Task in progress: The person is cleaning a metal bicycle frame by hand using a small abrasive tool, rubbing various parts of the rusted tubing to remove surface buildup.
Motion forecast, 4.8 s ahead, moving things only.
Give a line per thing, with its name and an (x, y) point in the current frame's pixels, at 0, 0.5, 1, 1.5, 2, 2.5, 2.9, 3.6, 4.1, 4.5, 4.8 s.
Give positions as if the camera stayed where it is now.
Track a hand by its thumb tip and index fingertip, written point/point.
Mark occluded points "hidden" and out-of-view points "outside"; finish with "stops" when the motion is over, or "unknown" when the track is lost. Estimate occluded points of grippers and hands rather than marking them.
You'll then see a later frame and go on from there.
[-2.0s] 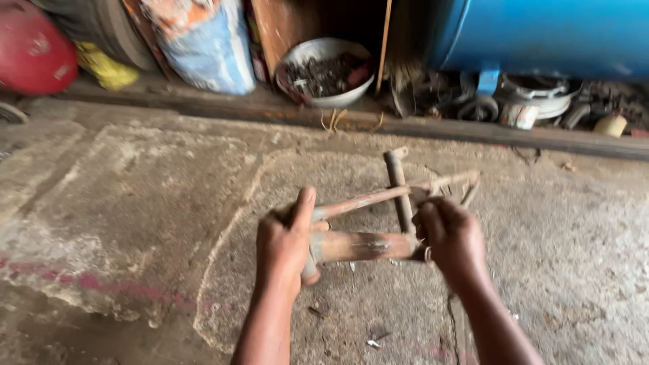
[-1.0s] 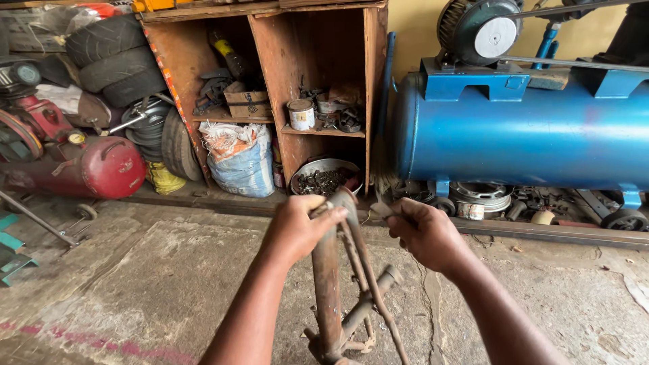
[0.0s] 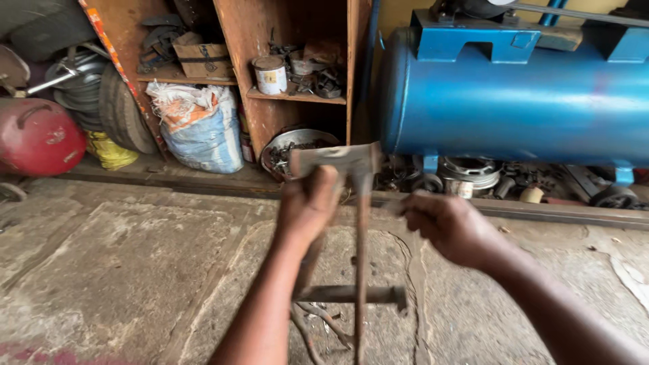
rusty small bicycle frame: (335, 253) (310, 247) (308, 250) (314, 251) (338, 259) (330, 264) (326, 267) (307, 263) (305, 262) (340, 259) (350, 255)
long flat metal scraper: (398, 207) (441, 214) (449, 212) (436, 242) (439, 247) (451, 229) (441, 243) (418, 276) (421, 272) (405, 219) (452, 240)
left hand: (330, 167)/(336, 194) (285, 161)/(301, 179) (299, 159)/(313, 183) (305, 161)/(308, 199) (329, 156)/(293, 155) (346, 138)/(305, 135) (352, 146)/(303, 135) (314, 139)/(270, 136) (303, 140)/(260, 140) (311, 143)/(324, 143) (329, 144)/(350, 139)
right hand: (405, 214)/(402, 218) (352, 196)/(350, 194) (357, 209)/(362, 217) (366, 239)/(364, 246) (359, 232)/(353, 239) (365, 222)/(359, 227) (363, 241)/(368, 242) (347, 267)/(346, 272) (348, 263)/(350, 272) (361, 209)/(364, 207) (363, 226)/(366, 225)

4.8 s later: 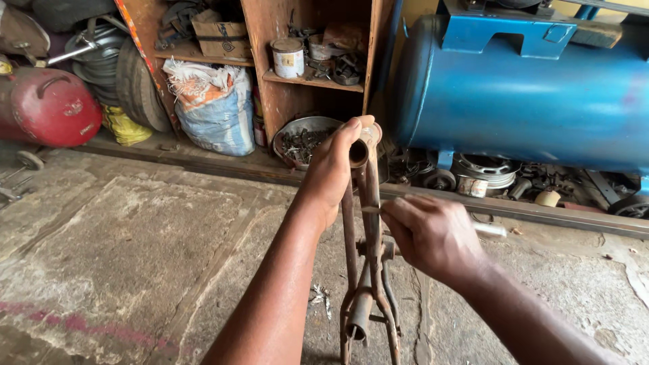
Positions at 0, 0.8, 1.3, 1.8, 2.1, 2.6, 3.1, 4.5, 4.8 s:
rusty small bicycle frame: (367, 238) (359, 228) (350, 227) (344, 223) (341, 233) (324, 231) (343, 234) (359, 262) (367, 248)
long flat metal scraper: (475, 227) (459, 253) (455, 252) (450, 264) (376, 232) (426, 320) (421, 308) (459, 229) (488, 228)
left hand: (351, 123)/(371, 120) (330, 125)/(354, 127) (312, 124)/(337, 121) (295, 123)/(320, 119) (310, 127)/(316, 130) (302, 132)/(292, 129) (331, 136)/(326, 125) (344, 131)/(360, 149) (374, 125)/(370, 128)
right hand: (381, 210)/(384, 208) (384, 246)/(370, 256) (383, 251)/(387, 262) (376, 261)/(385, 276) (382, 241)/(384, 248) (377, 271)/(372, 281) (370, 249)/(371, 248) (359, 204)/(357, 194) (376, 205)/(373, 208)

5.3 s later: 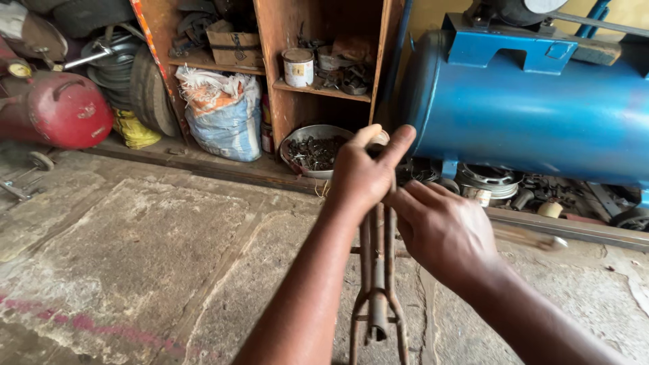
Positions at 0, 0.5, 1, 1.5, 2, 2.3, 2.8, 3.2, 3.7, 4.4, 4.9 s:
rusty small bicycle frame: (377, 253) (382, 257) (379, 255) (373, 253) (368, 250) (365, 245) (347, 249) (308, 290) (369, 128) outside outside
long flat metal scraper: (505, 233) (515, 237) (485, 232) (474, 251) (470, 264) (377, 239) (412, 270) (435, 309) (525, 323) (473, 121) (469, 138)
left hand: (413, 131)/(377, 129) (415, 136)/(367, 126) (379, 150)/(371, 140) (367, 152)/(378, 153) (363, 146)/(377, 153) (355, 150)/(367, 155) (334, 151)/(322, 186) (278, 250)/(270, 233) (240, 223)/(240, 162) (310, 236)/(310, 173) (300, 253)/(293, 196)
right hand: (398, 208)/(398, 207) (413, 210)/(409, 210) (386, 208)/(375, 204) (383, 238)/(361, 245) (375, 233)/(363, 233) (382, 238)/(380, 240) (388, 199)/(383, 193) (380, 203)/(375, 195) (508, 204)/(488, 208) (505, 160)/(492, 141) (473, 173)/(443, 138)

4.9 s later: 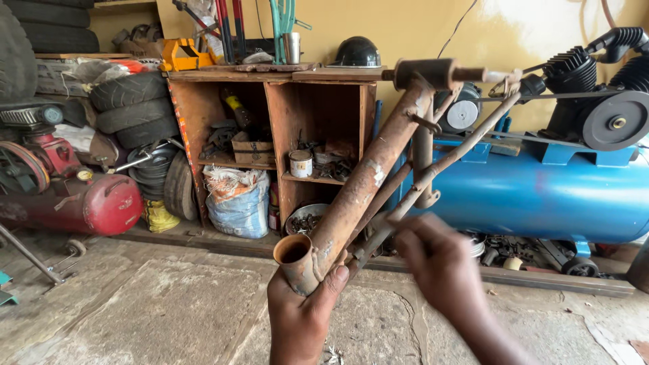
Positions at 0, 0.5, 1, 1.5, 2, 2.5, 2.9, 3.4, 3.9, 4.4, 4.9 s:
rusty small bicycle frame: (373, 172) (390, 167) (389, 162) (394, 162) (376, 154) (356, 184) (302, 225) (311, 223) (328, 225) (360, 227) (368, 225)
long flat metal scraper: (396, 225) (396, 217) (403, 191) (396, 205) (469, 245) (431, 257) (338, 185) (312, 211) (326, 195) (337, 252) (361, 232)
left hand: (341, 269)/(334, 250) (347, 265)/(340, 254) (347, 262)/(335, 246) (339, 266)/(318, 243) (328, 261)/(308, 239) (259, 266)/(337, 240) (359, 306)/(342, 236) (340, 310)/(338, 235) (345, 314)/(355, 252) (384, 320)/(387, 262) (393, 321)/(387, 249)
right hand: (398, 237)/(387, 225) (400, 233)/(388, 217) (406, 212)/(397, 200) (395, 208)/(395, 203) (398, 175)/(395, 165) (404, 190)/(400, 177) (355, 194)/(345, 182) (337, 207)/(327, 200) (350, 201)/(355, 206) (360, 240)/(362, 243) (389, 239)/(380, 237)

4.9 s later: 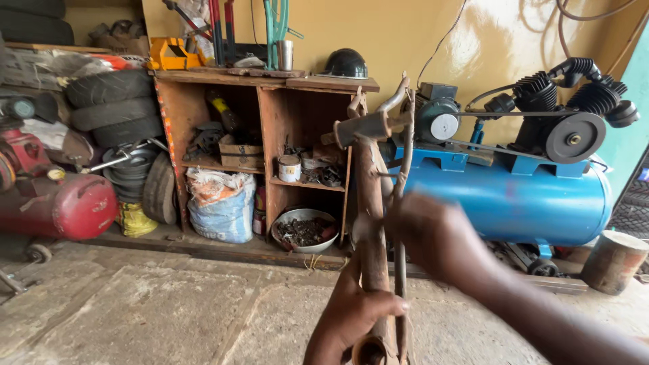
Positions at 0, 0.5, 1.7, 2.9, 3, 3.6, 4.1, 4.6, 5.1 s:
rusty small bicycle frame: (373, 223) (376, 219) (358, 210) (311, 220) (302, 219) (251, 225) (222, 271) (223, 268) (229, 271)
long flat metal scraper: (370, 228) hidden (350, 272) (374, 291) (387, 266) (423, 297) (345, 288) (418, 312) (422, 302)
left hand: (400, 308)/(388, 245) (398, 306)/(384, 248) (304, 262)/(376, 225) (335, 252)/(334, 215) (335, 251)/(329, 213) (303, 238)/(290, 210) (271, 253)/(240, 238) (269, 254)/(240, 239) (275, 254)/(248, 244)
right hand: (395, 234)/(389, 232) (400, 241)/(391, 241) (375, 282)/(374, 276) (389, 299)/(379, 282) (404, 281)/(395, 264) (402, 250)/(399, 253) (352, 300)/(347, 289) (345, 286)/(343, 282) (351, 290)/(343, 275)

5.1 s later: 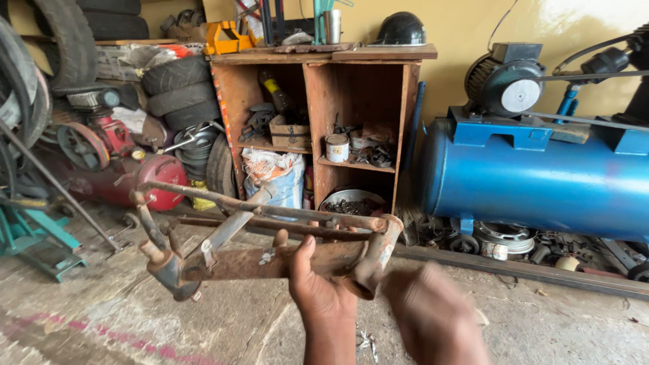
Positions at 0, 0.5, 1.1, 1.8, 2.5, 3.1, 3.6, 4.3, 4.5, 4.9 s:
rusty small bicycle frame: (262, 255) (263, 255) (261, 243) (268, 264) (273, 273) (283, 277) (285, 279) (290, 277) (291, 280) (292, 284)
long flat metal scraper: (475, 314) (500, 320) (513, 315) (481, 326) (442, 283) (410, 249) (405, 252) (431, 285) (438, 295) (452, 314)
left hand: (307, 242)/(282, 229) (311, 244)/(286, 227) (317, 242)/(294, 219) (308, 242)/(295, 237) (310, 244)/(316, 236) (311, 249)/(329, 242) (316, 251)/(336, 243) (321, 251)/(339, 241) (323, 252)/(341, 247) (320, 252)/(333, 247)
right hand: (386, 290)/(378, 272) (400, 295)/(388, 282) (411, 288)/(400, 274) (395, 279)/(395, 282) (404, 269)/(403, 272) (398, 270)/(394, 267) (402, 261)/(401, 258) (408, 263)/(402, 270) (397, 279)/(393, 286) (423, 251)/(419, 248)

